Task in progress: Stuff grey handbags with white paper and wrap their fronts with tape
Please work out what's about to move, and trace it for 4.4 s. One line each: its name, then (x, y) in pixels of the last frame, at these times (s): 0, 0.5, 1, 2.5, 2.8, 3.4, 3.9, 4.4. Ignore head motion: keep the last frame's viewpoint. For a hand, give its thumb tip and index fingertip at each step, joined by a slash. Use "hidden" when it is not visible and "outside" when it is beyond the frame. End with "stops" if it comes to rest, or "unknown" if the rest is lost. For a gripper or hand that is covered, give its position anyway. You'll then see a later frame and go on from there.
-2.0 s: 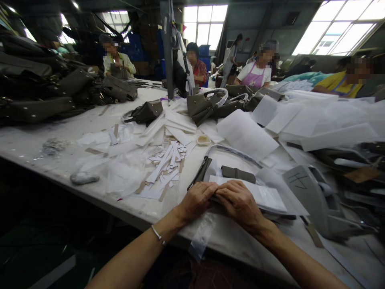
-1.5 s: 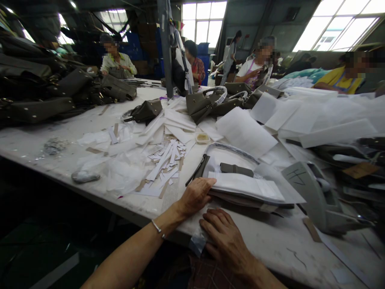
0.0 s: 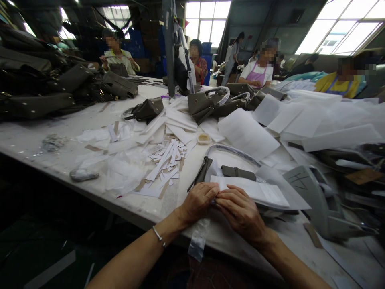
grey handbag with white padding and wrapped handle: (242, 188) (242, 188) (243, 188) (241, 189) (239, 187) (238, 185) stops
clear plastic wrapping strip: (199, 238) (195, 233) (222, 214) (218, 184) (219, 183) (216, 177) stops
left hand: (215, 197)/(221, 190) (215, 197)/(221, 190) (214, 202)/(223, 195) (219, 190)/(220, 193) (228, 195)/(229, 197) (227, 197)/(229, 200) (227, 194)/(230, 196) (229, 196)/(232, 198)
right hand: (223, 207)/(215, 206) (203, 235)/(197, 241) (230, 218)/(223, 220) (222, 179)/(223, 182) (222, 180)/(224, 183) (218, 166)/(218, 167) (214, 167)/(215, 165) (208, 161)/(216, 168)

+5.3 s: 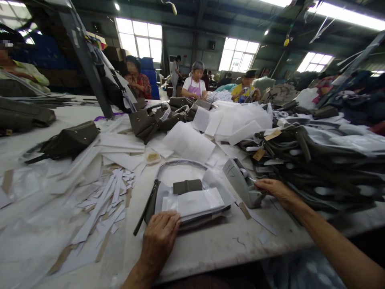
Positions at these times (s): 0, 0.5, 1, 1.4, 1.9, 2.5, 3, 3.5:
grey handbag with white padding and wrapped handle: (188, 201) (192, 202) (194, 203) (198, 206) (198, 206) (195, 203) (195, 202) (192, 205)
left hand: (176, 220)/(181, 216) (176, 226)/(181, 216) (177, 225)/(178, 215) (178, 226)/(178, 215) (177, 225)/(178, 214) (178, 226)/(179, 215) (179, 226)/(178, 214) (183, 232)/(179, 221)
right hand: (255, 181)/(256, 186) (270, 204)/(271, 206) unknown

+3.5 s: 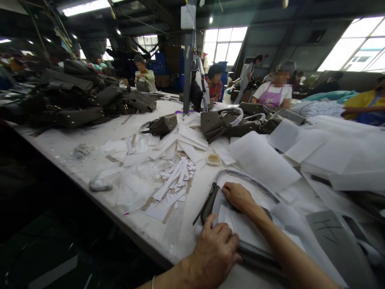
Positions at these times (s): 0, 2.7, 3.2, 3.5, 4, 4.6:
grey handbag with white padding and wrapped handle: (244, 229) (241, 240) stops
clear plastic wrapping strip: (221, 210) hidden hidden hidden (225, 235) (225, 235)

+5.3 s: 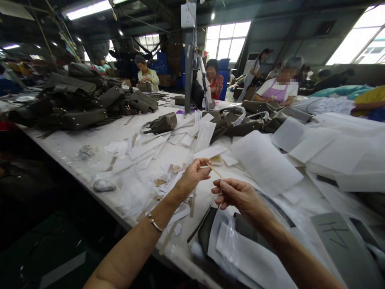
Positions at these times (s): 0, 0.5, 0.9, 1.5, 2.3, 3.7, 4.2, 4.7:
brown hang tag with string: (213, 169) (227, 184) (220, 184) (211, 188) (216, 192) (244, 206) (236, 219) (237, 200)
left hand: (213, 169)/(212, 164) (231, 205)/(231, 192) (228, 197)/(225, 185) (225, 193)/(217, 181) (229, 199)/(225, 185) (253, 205)/(259, 215) (239, 207)/(245, 209) (228, 198)/(231, 199)
right hand: (219, 182)/(214, 186) (232, 183)/(221, 187) (230, 192)/(222, 192) (224, 201)/(225, 208) (229, 200)/(234, 208) (250, 195)/(248, 201) (247, 197)/(246, 200) (247, 196)/(242, 198)

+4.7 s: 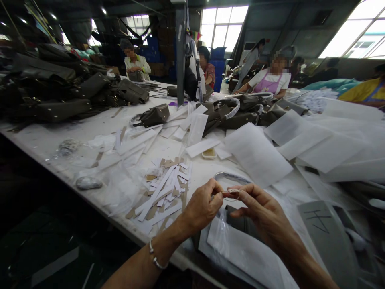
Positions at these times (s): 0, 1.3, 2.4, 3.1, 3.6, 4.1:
grey handbag with white padding and wrapped handle: (245, 242) (245, 242) (234, 225) (230, 225) stops
brown hang tag with string: (229, 195) hidden (226, 193) (213, 187) (211, 192) (210, 184)
left hand: (219, 193)/(222, 194) (204, 185)/(209, 181) (206, 178)/(204, 183) (207, 173)/(208, 177) (209, 179)/(211, 178) (208, 175)/(206, 177)

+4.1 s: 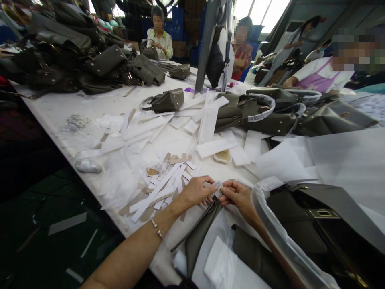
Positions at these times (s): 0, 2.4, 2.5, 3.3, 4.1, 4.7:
grey handbag with white padding and wrapped handle: (238, 257) (216, 201) (216, 201) (216, 201) (216, 201) (249, 264)
brown hang tag with string: (217, 189) (210, 193) (211, 194) (202, 199) (202, 199) hidden
coiled grey strap in plastic: hidden hidden hidden hidden (177, 130) (241, 202)
left hand: (218, 187)/(215, 186) (210, 176)/(211, 184) (210, 176)/(212, 186) unknown

